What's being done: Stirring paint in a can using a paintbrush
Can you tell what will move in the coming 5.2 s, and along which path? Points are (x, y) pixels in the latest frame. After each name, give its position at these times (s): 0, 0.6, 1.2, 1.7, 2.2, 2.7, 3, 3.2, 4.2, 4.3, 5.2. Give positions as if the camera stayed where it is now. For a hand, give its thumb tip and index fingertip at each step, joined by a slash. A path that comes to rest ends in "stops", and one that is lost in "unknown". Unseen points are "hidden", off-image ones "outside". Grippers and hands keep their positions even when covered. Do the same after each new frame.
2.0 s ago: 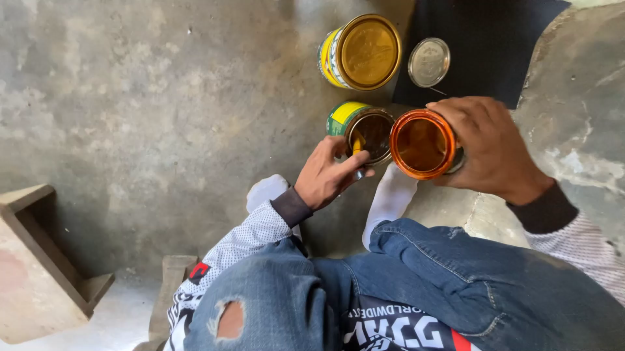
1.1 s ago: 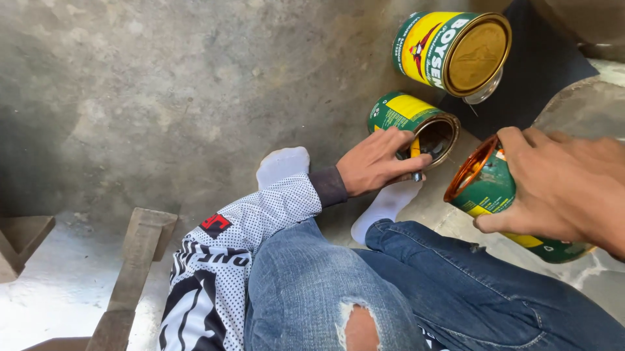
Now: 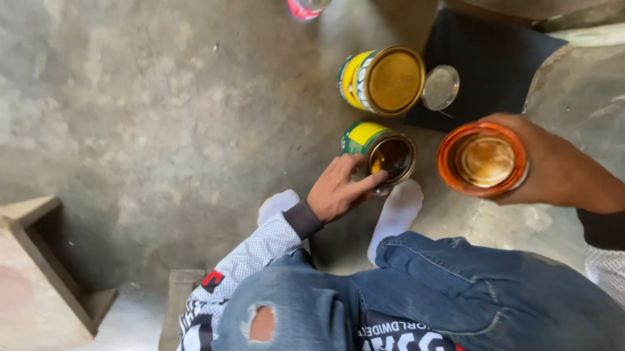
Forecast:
yellow-handled paintbrush: (377, 170) (432, 160) (432, 160) (432, 160) (432, 160) (406, 140) (394, 148) (407, 142) (408, 138) (400, 137) (405, 135)
green paint can with orange-stained rim: (484, 160) (497, 18) (436, 14) stops
gold metal can lid: (440, 88) (440, 88) (458, 84) (492, 1) outside outside stops
left hand: (379, 192)/(383, 171) (332, 197)/(333, 179) (321, 196)/(320, 179) (316, 192)/(314, 176) (317, 190)/(315, 174) (340, 164)/(337, 141) (344, 171)/(334, 136) (337, 169)/(329, 138) (335, 177)/(326, 144) stops
right hand: (496, 206)/(488, 122) (450, 53)/outside (432, 108)/(464, 60) (446, 41)/(504, 3) (445, 49)/(489, 5) (395, 148)/(398, 133) (393, 163)/(390, 150) (406, 156)/(405, 144) (404, 149)/(403, 138) (396, 149)/(396, 139) (401, 144)/(399, 133)

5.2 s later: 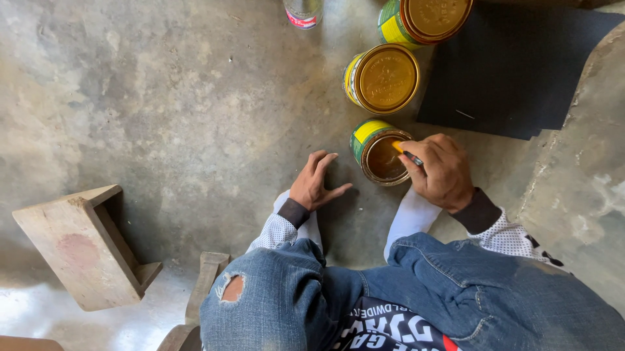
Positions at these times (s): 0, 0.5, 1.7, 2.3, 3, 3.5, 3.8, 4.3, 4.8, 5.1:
yellow-handled paintbrush: (399, 148) (393, 150) (396, 155) (406, 146) (395, 149) (390, 152) (392, 151) (390, 160) (392, 150) (396, 149)
right hand: (401, 156)/(401, 145) (395, 160)/(394, 149) (407, 161)/(407, 152) (415, 152)/(415, 141) (400, 161)/(398, 149) (395, 162)/(394, 151) (397, 160)/(397, 150) (402, 163)/(401, 154) (399, 159)/(397, 148) (402, 155)/(401, 145)

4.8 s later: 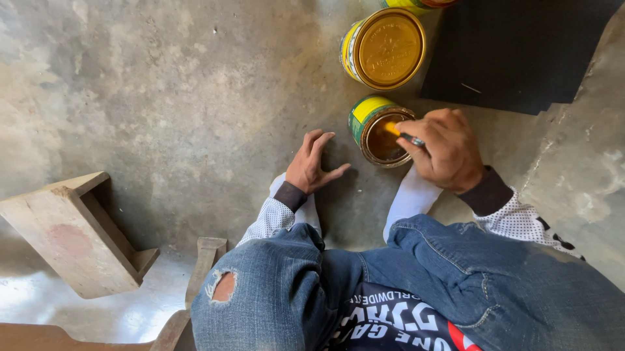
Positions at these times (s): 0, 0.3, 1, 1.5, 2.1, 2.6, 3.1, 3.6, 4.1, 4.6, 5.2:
yellow-handled paintbrush: (393, 129) (397, 127) (402, 137) (472, 131) (552, 117) (386, 141) (357, 152) (369, 148) (358, 150) (367, 146) hidden
left hand: (347, 165)/(332, 132) (346, 166)/(331, 132) (346, 167)/(331, 132) (348, 164)/(333, 130) (350, 163)/(334, 130) (356, 167)/(334, 119) (362, 170)/(348, 110) (361, 162)/(347, 112) (363, 160)/(350, 112) (367, 163)/(356, 109) (366, 158)/(355, 105)
right hand: (401, 138)/(399, 127) (404, 134)/(403, 123) (417, 144)/(417, 133) (557, 130)/(557, 116) outside (398, 149)/(402, 138) (368, 166)/(380, 160) (396, 161)/(386, 148) (375, 158)/(378, 161) (377, 156)/(390, 161) (375, 152)/(375, 155)

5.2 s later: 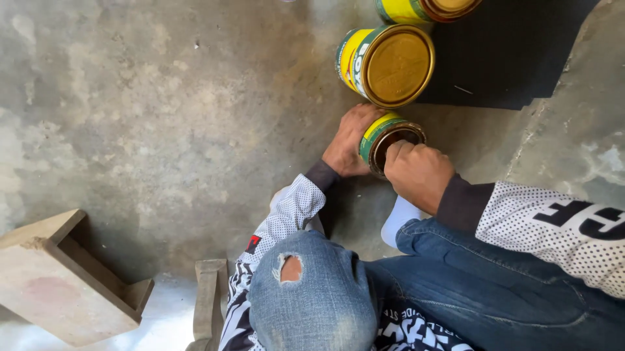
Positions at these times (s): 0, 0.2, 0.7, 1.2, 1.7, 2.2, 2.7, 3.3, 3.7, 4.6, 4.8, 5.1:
yellow-handled paintbrush: hidden hidden hidden (400, 156) (397, 148) (393, 141) (425, 152) (419, 149) (416, 151) (418, 152) (416, 150) (417, 146)
left hand: (393, 160)/(382, 110) (392, 153)/(383, 108) (387, 151)/(381, 108) (390, 162)/(380, 114) (389, 161)/(380, 107) (391, 158)/(380, 110) (382, 153)/(380, 107) (386, 149)/(383, 105) (392, 151)/(380, 103) (393, 151)/(378, 101) (395, 149)/(379, 98) (396, 147)/(380, 95)
right hand: (407, 154)/(406, 158) (406, 153)/(406, 149) (403, 155)/(402, 148) (419, 165)/(435, 163) (394, 148)/(403, 153) (406, 149)/(412, 150) (447, 175)/(462, 163) (427, 167)/(443, 181) (428, 175)/(440, 179) (423, 172)/(437, 177) (422, 171)/(436, 180) (419, 168)/(431, 176)

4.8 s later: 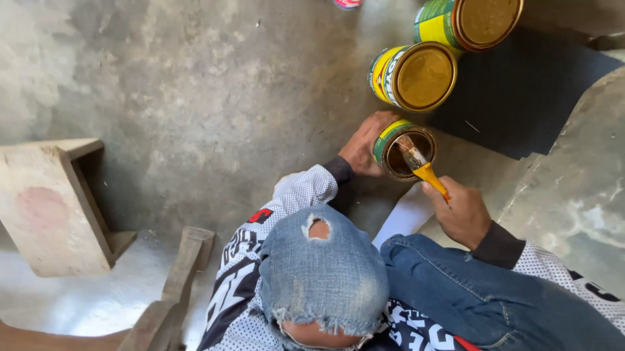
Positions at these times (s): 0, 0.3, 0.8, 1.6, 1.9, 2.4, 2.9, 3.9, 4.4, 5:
yellow-handled paintbrush: (422, 169) (424, 165) (426, 164) (423, 163) (421, 163) (420, 162) (417, 161) (415, 157) (429, 149) (485, 168)
right hand: (425, 187)/(435, 200) (422, 184)/(431, 195) (426, 181)/(433, 191) (422, 179)/(429, 194) (419, 179)/(425, 195) (416, 177)/(423, 195) (413, 176)/(419, 195) (409, 173)/(408, 196) (418, 169)/(417, 183) (470, 191)/(461, 204)

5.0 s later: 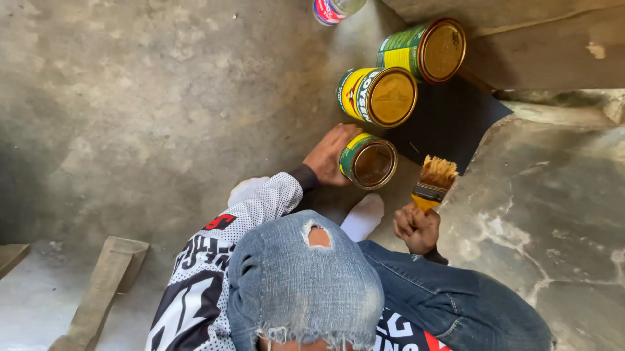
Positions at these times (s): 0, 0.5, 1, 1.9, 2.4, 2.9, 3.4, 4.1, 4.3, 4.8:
yellow-handled paintbrush: (431, 190) (401, 182) (393, 174) (380, 181) (377, 178) (377, 176) (415, 178) (394, 173) (393, 167) (381, 180)
right hand: (418, 209)/(410, 220) (409, 201)/(415, 199) (400, 195)/(409, 204) (379, 196)/(380, 200) (373, 191)/(373, 208) (371, 192)/(370, 210) (399, 188)/(386, 210) (416, 188)/(432, 194) (405, 182)/(420, 198) (386, 197)/(388, 203)

